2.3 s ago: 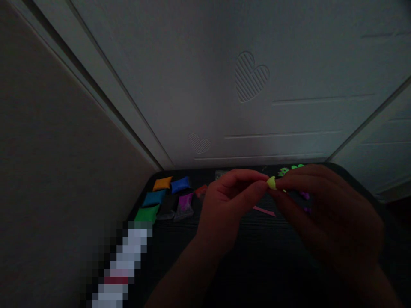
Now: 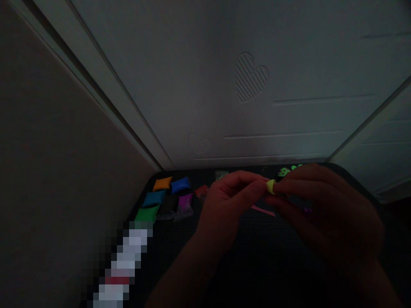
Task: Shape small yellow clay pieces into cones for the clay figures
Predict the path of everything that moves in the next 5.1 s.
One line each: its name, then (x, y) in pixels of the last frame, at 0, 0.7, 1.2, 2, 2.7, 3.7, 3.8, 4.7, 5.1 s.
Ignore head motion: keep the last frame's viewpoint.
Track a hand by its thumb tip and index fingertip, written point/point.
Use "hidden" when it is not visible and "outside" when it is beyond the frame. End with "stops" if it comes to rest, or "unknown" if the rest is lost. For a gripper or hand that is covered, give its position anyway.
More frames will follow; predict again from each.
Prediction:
small yellow clay piece: (271, 187) (271, 188) (271, 186) (271, 186) (276, 189) (266, 180) stops
left hand: (263, 182)/(266, 182) (266, 190)/(268, 184) (267, 180)/(269, 183) (267, 182)/(268, 185) (270, 190)/(268, 189) (265, 187)/(263, 182) stops
right hand: (270, 198)/(271, 188) (274, 198)/(273, 192) (274, 198)/(275, 193) (274, 198)/(273, 194) (282, 188)/(280, 178) (275, 192)/(273, 183) (274, 191)/(271, 182) (275, 191)/(272, 179) (272, 190)/(270, 179)

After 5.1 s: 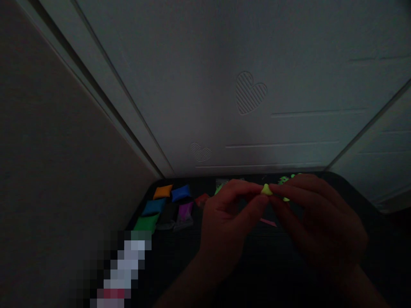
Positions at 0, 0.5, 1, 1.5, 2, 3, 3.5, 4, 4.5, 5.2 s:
small yellow clay piece: (266, 190) (277, 195) (265, 197) (266, 200) (269, 201) (273, 205) (264, 195) (266, 196) (270, 193) (274, 201)
left hand: (264, 199)/(266, 192) (259, 197)/(262, 183) (260, 199)/(265, 190) (261, 203)/(268, 194) (266, 201)/(268, 194) (264, 208)/(279, 201) (259, 198)/(256, 184) (262, 202)/(264, 192) (260, 200)/(263, 191) (271, 206)/(267, 193)
right hand: (272, 201)/(270, 191) (275, 192)/(270, 193) (270, 200)/(268, 191) (269, 205)/(268, 198) (276, 203)/(271, 193) (277, 205)/(275, 197) (267, 208)/(264, 197) (268, 208)/(267, 198) (270, 203)/(268, 191) (274, 203)/(271, 197)

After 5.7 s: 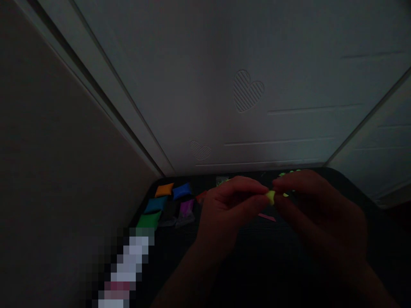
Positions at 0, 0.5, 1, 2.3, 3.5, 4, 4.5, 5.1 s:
small yellow clay piece: (270, 197) (271, 198) (269, 196) (268, 190) (272, 189) (259, 184) (259, 184) (270, 192)
left hand: (265, 200)/(263, 190) (265, 200)/(265, 194) (263, 198)/(263, 191) (264, 199)/(267, 194) (265, 192)/(270, 190) (255, 182)/(257, 189) (251, 179)/(257, 187) (264, 185)/(267, 192)
right hand: (272, 200)/(271, 189) (274, 200)/(274, 194) (276, 199)/(274, 192) (270, 202)/(271, 201) (276, 191)/(276, 192) (279, 176)/(273, 175) (324, 163)/(321, 160) (275, 195)/(271, 192)

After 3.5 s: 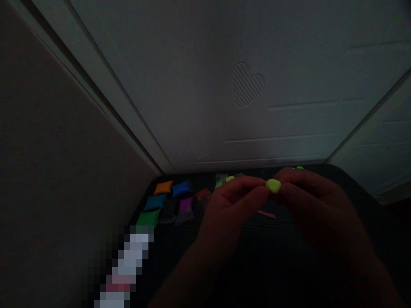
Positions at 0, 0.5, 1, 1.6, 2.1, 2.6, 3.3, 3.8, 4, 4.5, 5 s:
small yellow clay piece: (274, 186) (260, 181) (260, 180) (271, 188) (268, 184) (267, 180) (267, 180) (267, 181) (267, 181) (267, 180) (271, 182)
left hand: (266, 189)/(271, 186) (256, 179)/(258, 185) (252, 175)/(257, 184) (265, 181)/(268, 188) (267, 182)/(268, 187) (266, 184)/(267, 185) (267, 187)/(269, 186) (267, 187)/(270, 186) (267, 188)/(271, 188) (267, 187)/(271, 187) (267, 193)/(268, 184)
right hand: (278, 187)/(277, 189) (280, 172)/(274, 171) (328, 158)/(325, 155) (277, 191)/(272, 188) (276, 189)/(273, 186) (275, 190)/(272, 184) (277, 190)/(272, 183) (275, 191)/(272, 183) (276, 193)/(271, 186) (278, 191)/(274, 185) (275, 193)/(274, 183)

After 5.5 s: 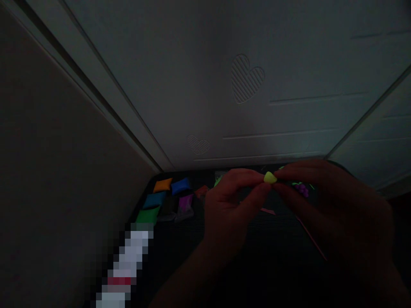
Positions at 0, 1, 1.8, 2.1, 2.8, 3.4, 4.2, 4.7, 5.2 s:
small yellow clay piece: (270, 178) (271, 181) (279, 197) (280, 196) (274, 182) stops
left hand: (266, 187)/(270, 182) (269, 188)/(270, 184) (278, 210)/(274, 201) (275, 206)/(277, 200) (261, 183)/(260, 176) (265, 190)/(266, 181) (270, 195)/(276, 188) stops
right hand: (277, 190)/(274, 178) (283, 189)/(280, 173) (280, 192)/(280, 194) (284, 194)/(282, 194) (278, 189)/(280, 183) (272, 196)/(270, 190) (273, 190)/(274, 185) (273, 189)/(276, 189) (271, 188)/(274, 185)

